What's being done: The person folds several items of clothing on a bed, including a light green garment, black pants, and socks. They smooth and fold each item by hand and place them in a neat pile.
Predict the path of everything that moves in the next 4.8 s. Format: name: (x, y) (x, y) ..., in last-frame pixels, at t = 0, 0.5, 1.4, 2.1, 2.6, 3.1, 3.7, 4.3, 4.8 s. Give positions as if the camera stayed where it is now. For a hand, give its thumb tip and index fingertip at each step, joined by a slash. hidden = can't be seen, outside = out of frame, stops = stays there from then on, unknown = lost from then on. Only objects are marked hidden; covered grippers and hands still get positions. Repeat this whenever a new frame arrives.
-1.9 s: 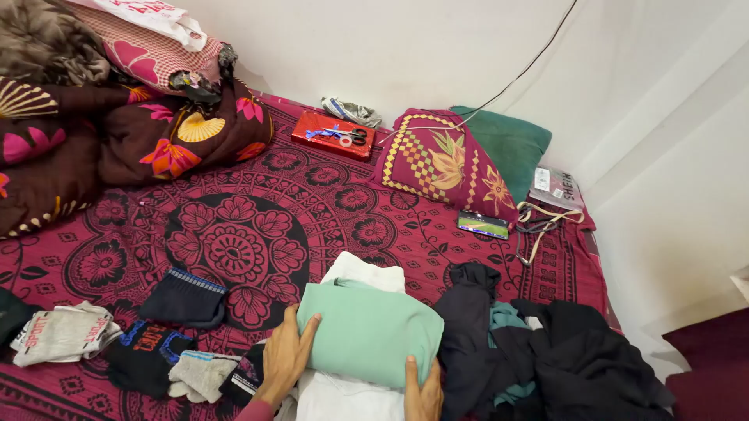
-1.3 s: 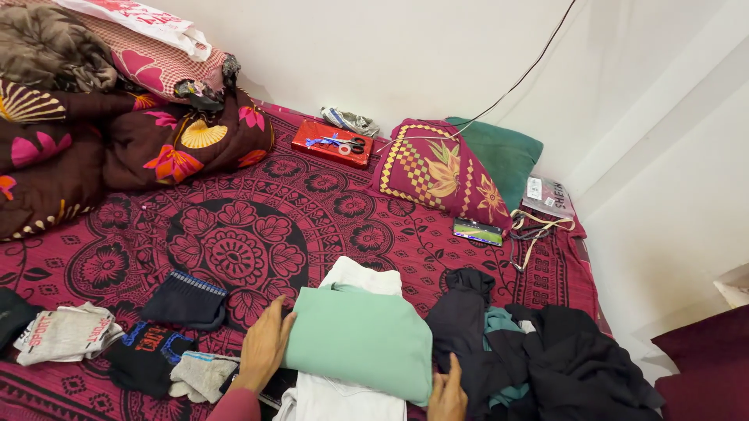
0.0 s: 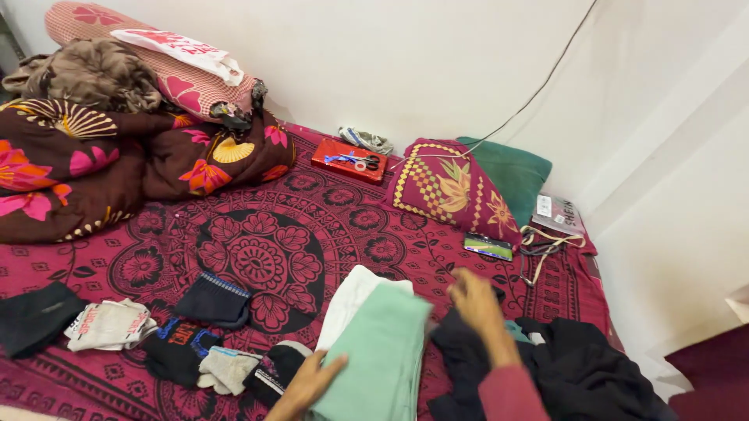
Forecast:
light green garment: (377, 354) (365, 352) (366, 372) (300, 249) (289, 273) (288, 283) stops
left hand: (349, 354)/(342, 350) (358, 350)/(341, 337) (342, 375)/(334, 353) (272, 243)/(269, 228) (267, 301)/(253, 280) (276, 313)/(276, 294) (371, 364)/(365, 338) outside/(541, 368) (504, 406)/(515, 369)
right hand: (447, 288)/(453, 272) (379, 369)/(407, 362) (378, 386)/(395, 360) (313, 246)/(340, 233) (297, 307)/(316, 287) (301, 332)/(302, 307) (404, 385)/(409, 362) outside/(578, 398) (571, 401)/(561, 391)

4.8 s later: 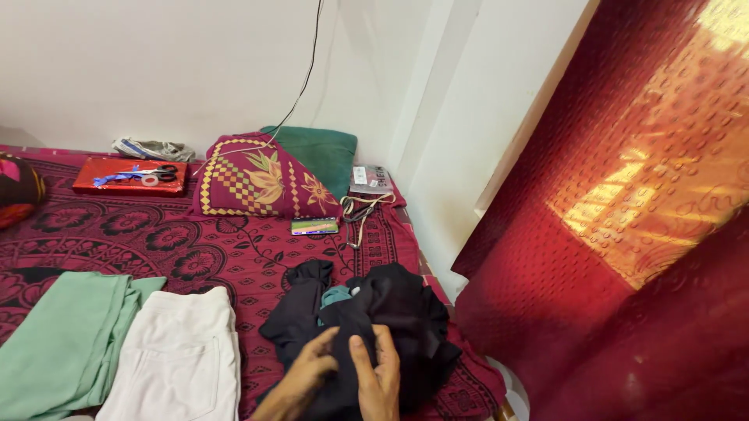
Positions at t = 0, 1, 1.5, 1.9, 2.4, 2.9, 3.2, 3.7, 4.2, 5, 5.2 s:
black pants: (392, 322) (392, 322) (378, 325) (321, 346) (266, 330) (233, 316) (228, 335) (215, 338) (245, 342) (312, 348) (308, 363)
left hand: (337, 365)/(346, 328) (333, 387)/(333, 363) (352, 340)/(341, 287) (315, 329)/(328, 329) (278, 292)/(289, 286) (221, 303)/(221, 248) (224, 318)/(230, 285) (177, 291)/(175, 253) (248, 299)/(236, 251) (283, 330)/(293, 315) (288, 315)/(297, 299)
right hand: (354, 337)/(351, 332) (362, 334)/(377, 301) (398, 301)/(391, 296) (338, 304)/(318, 301) (331, 330)/(329, 319) (260, 285)/(257, 257) (251, 308)/(236, 287) (272, 322)/(267, 296) (287, 283)/(280, 286) (379, 300)/(356, 299) (381, 334)/(392, 342)

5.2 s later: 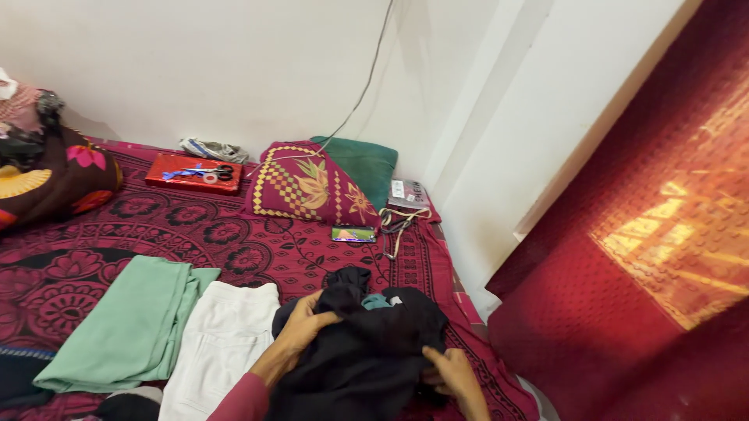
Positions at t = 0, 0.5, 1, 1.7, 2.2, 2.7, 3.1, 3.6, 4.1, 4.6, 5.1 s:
black pants: (357, 365) (346, 355) (318, 334) (296, 360) (328, 345) (268, 347) (344, 253) (317, 348) (318, 351) (380, 135) (307, 306)
left hand: (342, 317)/(350, 302) (314, 278)/(338, 279) (288, 330)/(305, 324) (256, 283)/(267, 259) (280, 377)/(296, 294) (202, 241)/(208, 237) (265, 122)/(233, 120) (244, 359)/(249, 338) (291, 368)/(295, 358) (334, 184)/(332, 134) (255, 235)/(256, 210)
right hand: (423, 345)/(431, 355) (358, 292)/(352, 280) (356, 247)/(348, 228) (350, 251)/(338, 238) (377, 227)/(371, 221) (349, 299)/(353, 296) (463, 129)/(474, 150) (369, 386)/(375, 358) (342, 395)/(350, 375) (402, 210)/(415, 199) (372, 248)/(370, 248)

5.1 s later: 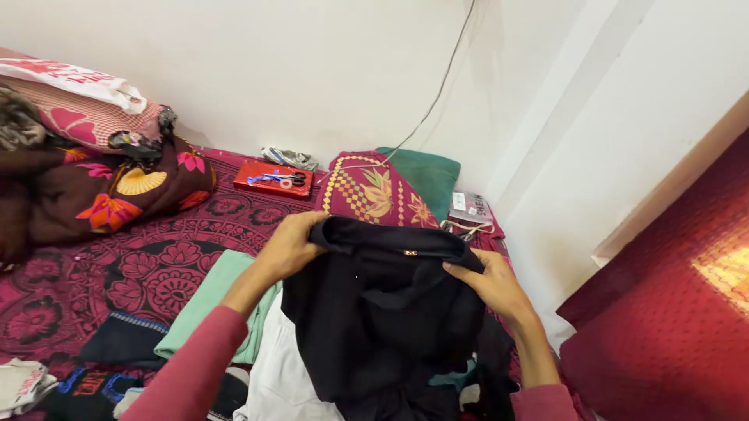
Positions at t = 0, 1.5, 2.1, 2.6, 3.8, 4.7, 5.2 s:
black pants: (380, 316) (363, 235) (318, 230) (178, 173) (283, 353) (282, 361) (280, 353)
left hand: (337, 243)/(339, 220) (341, 185)/(342, 158) (265, 134)/(282, 118) (56, 2)/(64, 14) (391, 307)/(375, 279) (266, 329)/(267, 302) (259, 343)/(253, 336)
right hand: (447, 265)/(442, 264) (384, 194)/(383, 172) (395, 128)/(391, 117) (236, 98)/(210, 78) (426, 342)/(424, 339) (332, 307)/(340, 292) (291, 302)/(298, 292)

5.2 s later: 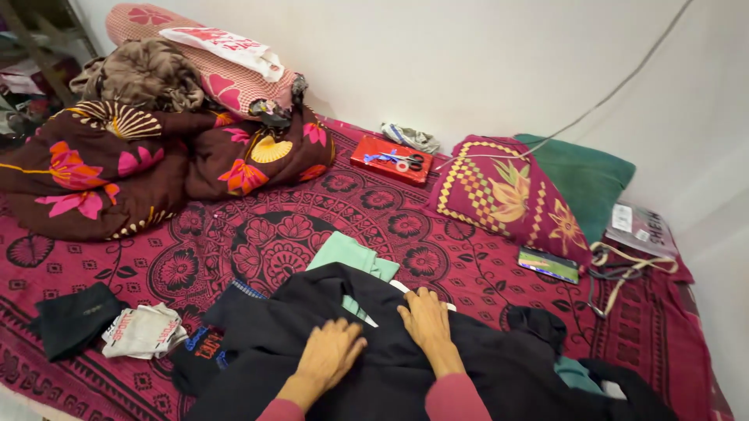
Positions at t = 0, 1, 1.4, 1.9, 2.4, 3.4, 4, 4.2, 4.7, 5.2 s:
black pants: (380, 363) (348, 347) (342, 327) (340, 322) (331, 353) (353, 350) (349, 339) (346, 348) (346, 353) (360, 353)
left hand: (360, 346)/(354, 335) (297, 333)/(307, 309) (285, 284)/(288, 276) (286, 299)/(293, 288) (264, 248)/(275, 244) (296, 281)/(295, 278) (271, 297)/(253, 280) (273, 312)/(265, 296) (258, 327)/(253, 292) (242, 296)/(249, 292)
right hand: (397, 309)/(405, 297) (404, 317)/(403, 308) (392, 286)/(398, 260) (397, 234)/(393, 227) (356, 298)/(347, 326) (423, 284)/(412, 284) (374, 265)/(364, 246) (352, 278)/(341, 271) (328, 293)/(330, 264) (401, 327)/(415, 304)

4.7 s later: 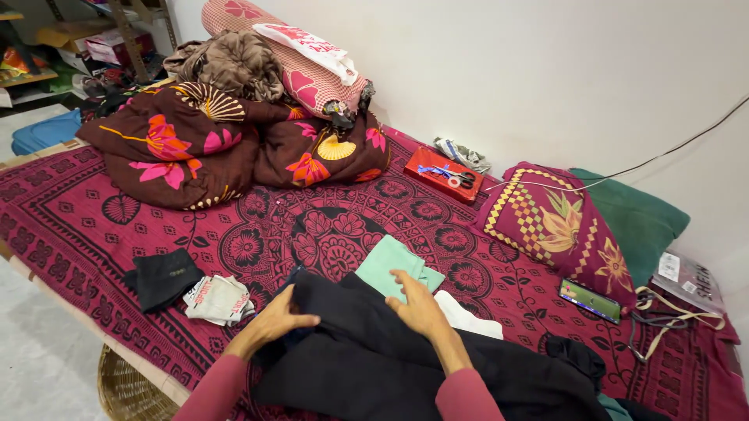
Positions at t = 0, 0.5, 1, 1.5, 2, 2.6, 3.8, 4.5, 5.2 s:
black pants: (392, 363) (409, 365) (399, 370) (412, 374) (410, 378) (434, 387) (406, 360) (387, 356) (407, 362)
left hand: (314, 320)/(309, 285) (305, 288)/(308, 284) (291, 303)/(288, 294) (294, 261)/(289, 245) (291, 271)/(274, 268) (463, 347)/(459, 342) (311, 301)/(325, 286) (302, 308)/(306, 291) (323, 296)/(322, 285)
right hand: (388, 301)/(392, 273) (451, 347)/(465, 328) (484, 368)/(481, 352) (508, 364)/(507, 365) (492, 384)/(497, 353) (512, 352)/(527, 347) (479, 339)/(489, 315) (401, 364)/(403, 357) (424, 340)/(430, 315)

